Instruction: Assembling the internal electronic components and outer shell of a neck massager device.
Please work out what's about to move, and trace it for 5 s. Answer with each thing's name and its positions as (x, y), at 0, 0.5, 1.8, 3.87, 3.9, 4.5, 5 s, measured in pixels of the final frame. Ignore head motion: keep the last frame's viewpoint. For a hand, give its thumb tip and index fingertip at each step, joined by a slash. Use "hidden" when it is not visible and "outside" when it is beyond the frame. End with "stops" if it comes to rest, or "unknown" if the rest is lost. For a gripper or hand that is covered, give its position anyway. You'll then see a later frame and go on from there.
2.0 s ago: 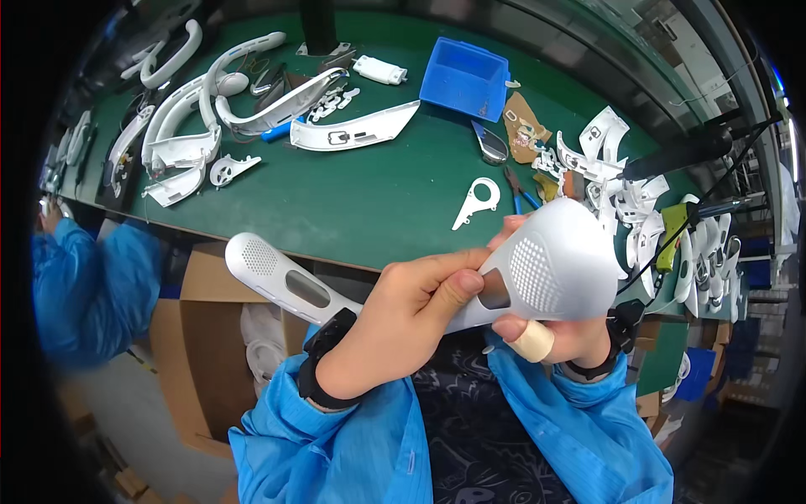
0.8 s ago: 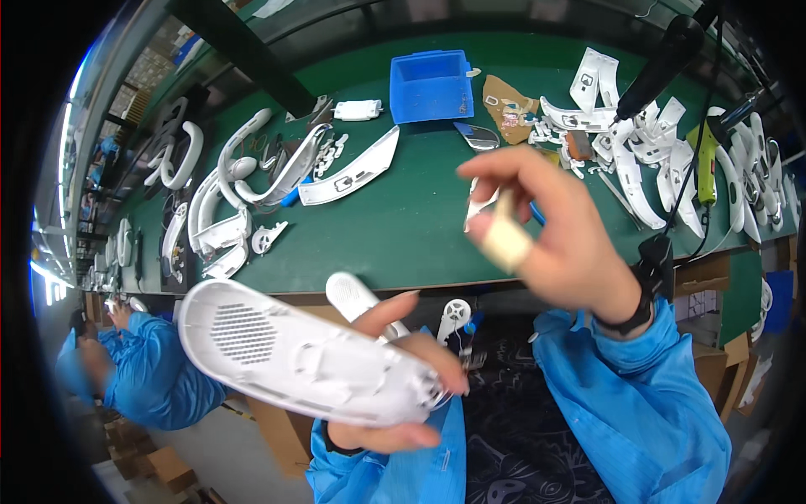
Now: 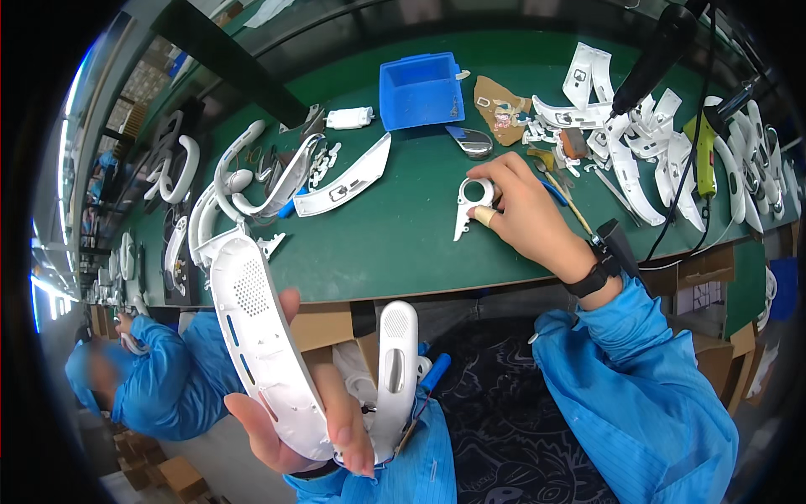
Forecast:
white curved neck massager shell: (280, 365) (370, 324) (456, 286) (482, 287) (483, 287) (489, 290) (485, 294)
white ring bracket with tail: (471, 203) (470, 225) (463, 247) (484, 261) stops
left hand: (207, 384)/(278, 296) (330, 342)/(384, 289) (467, 324)/(460, 256) (478, 335)/(483, 266) (477, 335)/(483, 268) (487, 339)/(486, 271) (474, 310)/(494, 272)
right hand: (476, 214)/(477, 180) (485, 227)/(475, 182) (488, 278)/(495, 227) (534, 287)/(518, 261) (535, 286)/(519, 261) (532, 290)/(522, 268) (521, 291)/(515, 265)

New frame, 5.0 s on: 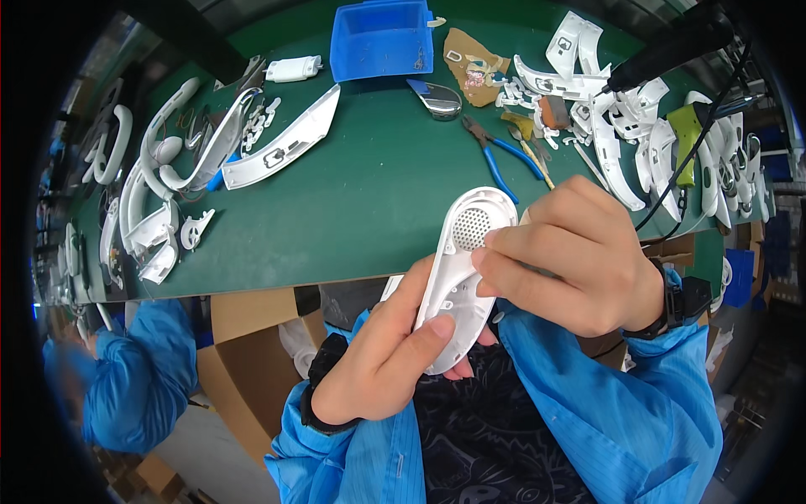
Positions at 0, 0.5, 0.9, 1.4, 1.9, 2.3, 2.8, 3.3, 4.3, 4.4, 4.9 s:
white curved neck massager shell: (458, 287) (449, 280) (453, 283) (449, 278) (450, 276) (312, 277) (220, 344) (193, 363) (157, 464) (141, 464) (126, 244)
white ring bracket with tail: (462, 252) (448, 247) (450, 250) (448, 246) (449, 246) (296, 234) (153, 316) (136, 354) hidden hidden hidden
white round blower fan module: hidden hidden hidden hidden hidden hidden hidden (385, 349) (441, 379) (417, 397) (465, 359)
blue cylindrical battery: hidden hidden hidden hidden hidden hidden (368, 328) (382, 332) (420, 340) (408, 361) (490, 338)
small wired circuit board: hidden hidden hidden hidden hidden (395, 352) (353, 337) (329, 313) (356, 369) (348, 381) (406, 262)
left hand: (448, 312)/(465, 258) (429, 289)/(454, 264) (431, 293)/(453, 267) (444, 306)/(456, 270) (443, 292)/(460, 270) (279, 278)/(363, 260) (150, 332)/(168, 279) (134, 363)/(137, 316) unknown
right hand: (501, 286)/(501, 257) (495, 228)/(477, 164) (481, 251)/(456, 187) (470, 263)/(445, 180) (465, 270)/(442, 182) (476, 210)/(454, 150) (389, 351)/(368, 304) (353, 337)/(349, 314) (424, 366)/(393, 357) (426, 379)/(391, 369) (469, 323)/(450, 315)

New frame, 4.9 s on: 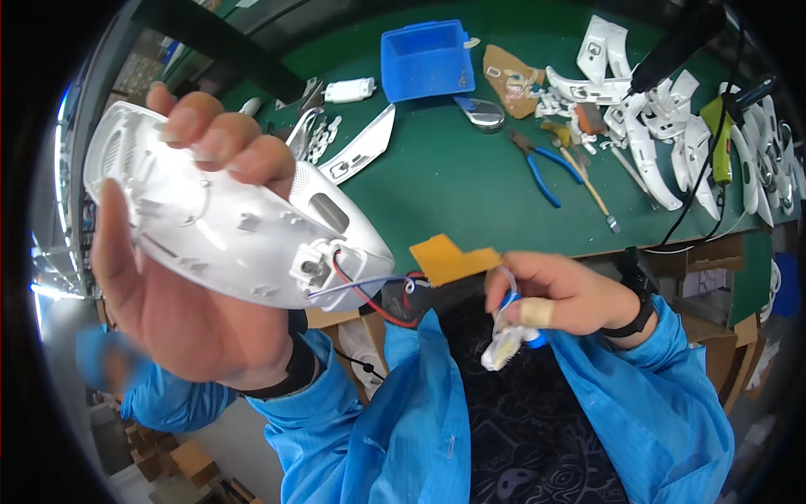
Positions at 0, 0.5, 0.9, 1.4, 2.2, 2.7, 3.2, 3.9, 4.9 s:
white curved neck massager shell: (233, 227) (363, 164) (315, 161) (319, 155) (364, 182) (413, 184) (436, 194) (446, 210) (460, 203)
white ring bracket with tail: (136, 170) (296, 130) (274, 123) (281, 124) (327, 161) (383, 156) (413, 140) (405, 123) hidden
white round blower fan module: (504, 346) (525, 237) (422, 271) (423, 240) (496, 175) (571, 125) (494, 129) (474, 140) (470, 155)
blue cylindrical battery: (526, 328) (581, 223) (554, 219) hidden hidden hidden hidden hidden hidden
small wired circuit board: (453, 260) (528, 154) (505, 262) (476, 296) (508, 286) (530, 280) hidden hidden hidden
left hand: (104, 209)/(180, 74) (517, 244)/(411, 113) (398, 200)/(370, 113) (380, 181)/(380, 111) (487, 235)/(433, 157) (518, 311)/(406, 140) (521, 302)/(442, 143) (472, 252)/(442, 140) (458, 235)/(468, 157)
right hand: (508, 314)/(492, 307) (573, 189)/(539, 144) (558, 235)/(535, 198) (528, 231)/(518, 165) (524, 216)/(517, 139) (602, 163)/(557, 40) (506, 181)/(508, 47) (479, 213)/(491, 57) (477, 193)/(494, 72)

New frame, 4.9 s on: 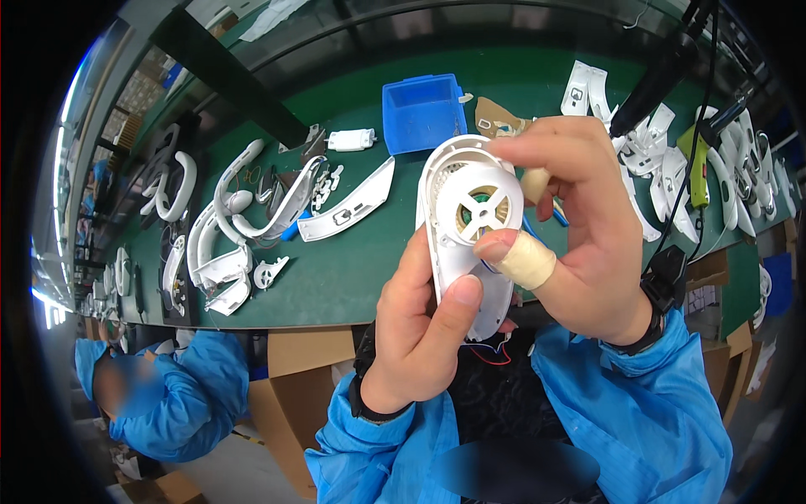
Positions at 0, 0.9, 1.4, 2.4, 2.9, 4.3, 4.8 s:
white curved neck massager shell: (466, 252) (478, 266) (498, 273) (511, 277) (479, 269) (419, 255) (423, 246)
white round blower fan module: (476, 214) (496, 222) (520, 237) (534, 235) (481, 228) (369, 196) (371, 189)
blue cylindrical battery: hidden hidden hidden hidden hidden (553, 329) (534, 276)
small wired circuit board: hidden hidden hidden hidden hidden (463, 376) (458, 336)
left hand: (466, 279)/(471, 211) (476, 291)/(481, 221) (492, 297)/(503, 246) (502, 285)/(513, 250) (471, 274)/(494, 228) (422, 247)/(415, 176) (329, 289)/(419, 170)
right hand: (482, 245)/(496, 144) (498, 280)/(510, 154) (504, 278)/(480, 155) (501, 259)/(494, 186) (507, 222)/(475, 171) (521, 379)/(484, 348) (536, 294)/(530, 251)

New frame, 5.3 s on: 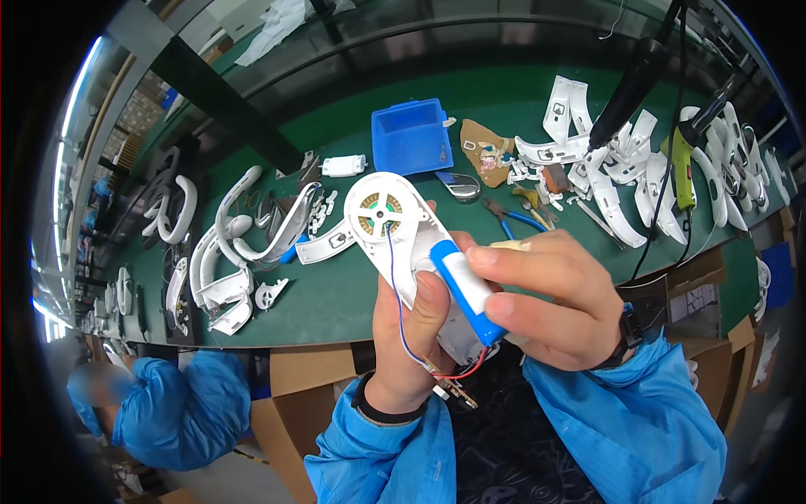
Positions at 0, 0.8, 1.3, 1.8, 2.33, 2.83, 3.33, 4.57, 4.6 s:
white curved neck massager shell: (422, 262) (435, 266) (426, 273) (429, 272) (430, 272) (429, 275) (434, 275) stops
white round blower fan module: (383, 219) (393, 229) (381, 237) (385, 237) (386, 239) (386, 239) (387, 241) (390, 235) (387, 234)
blue cylindrical battery: (467, 292) (456, 291) (459, 279) (454, 280) (458, 286) (453, 283) (458, 297) (461, 281) (459, 281)
small wired circuit board: (453, 389) (493, 383) (490, 379) (501, 376) (500, 380) (498, 378) (497, 384) (495, 373) (494, 373)
left hand: (422, 278)/(423, 206) (461, 326)/(436, 204) (446, 285)/(422, 211) (456, 291)/(423, 209) (434, 303)/(421, 209) (445, 287)/(420, 209) (448, 293)/(423, 208) (470, 274)/(428, 219) (470, 271)/(428, 218)
right hand: (488, 317)/(492, 296) (487, 338)/(505, 311) (480, 336)/(501, 300) (483, 329)/(496, 298) (497, 330)/(501, 310) (494, 331)/(494, 313) (488, 345)/(498, 323) (481, 326)/(501, 288) (481, 325)/(506, 283)

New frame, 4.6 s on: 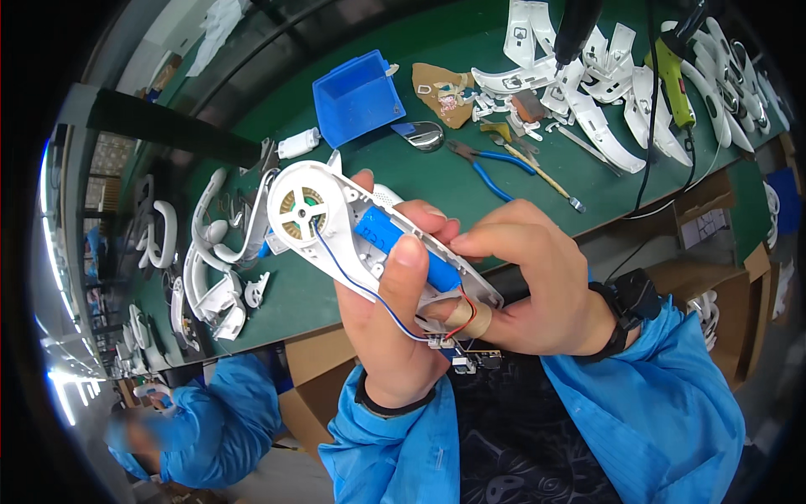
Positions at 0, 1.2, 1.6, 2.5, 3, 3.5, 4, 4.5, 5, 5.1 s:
white curved neck massager shell: (373, 243) (357, 217) (368, 214) (380, 215) (385, 212) (399, 205) (393, 208) (396, 208) stops
white round blower fan module: (309, 215) (295, 185) (301, 176) (323, 165) (335, 161) (345, 157) (341, 158) stops
blue cylindrical battery: (405, 249) (377, 208) (385, 198) (402, 208) (416, 213) (431, 208) (429, 207) (433, 206) stops
small wired circuit board: (465, 354) (442, 297) (471, 259) (459, 282) (467, 287) (474, 280) (465, 288) (475, 301) stops
left hand: (404, 239)/(364, 182) (349, 207)/(345, 154) (450, 248)/(373, 151) (453, 240)/(394, 159) (455, 257)/(401, 161) (459, 253)/(384, 142) (463, 261)/(386, 138) (416, 260)/(381, 148) (433, 251)/(383, 145) (431, 254)/(382, 151)
right hand: (440, 299)/(457, 244) (461, 341)/(443, 292) (503, 305)/(474, 212) (497, 308)/(473, 227) (503, 314)/(479, 240) (507, 310)/(493, 236) (508, 312)/(484, 243) (505, 278)/(500, 252) (486, 245)/(486, 198) (485, 249)/(473, 224)

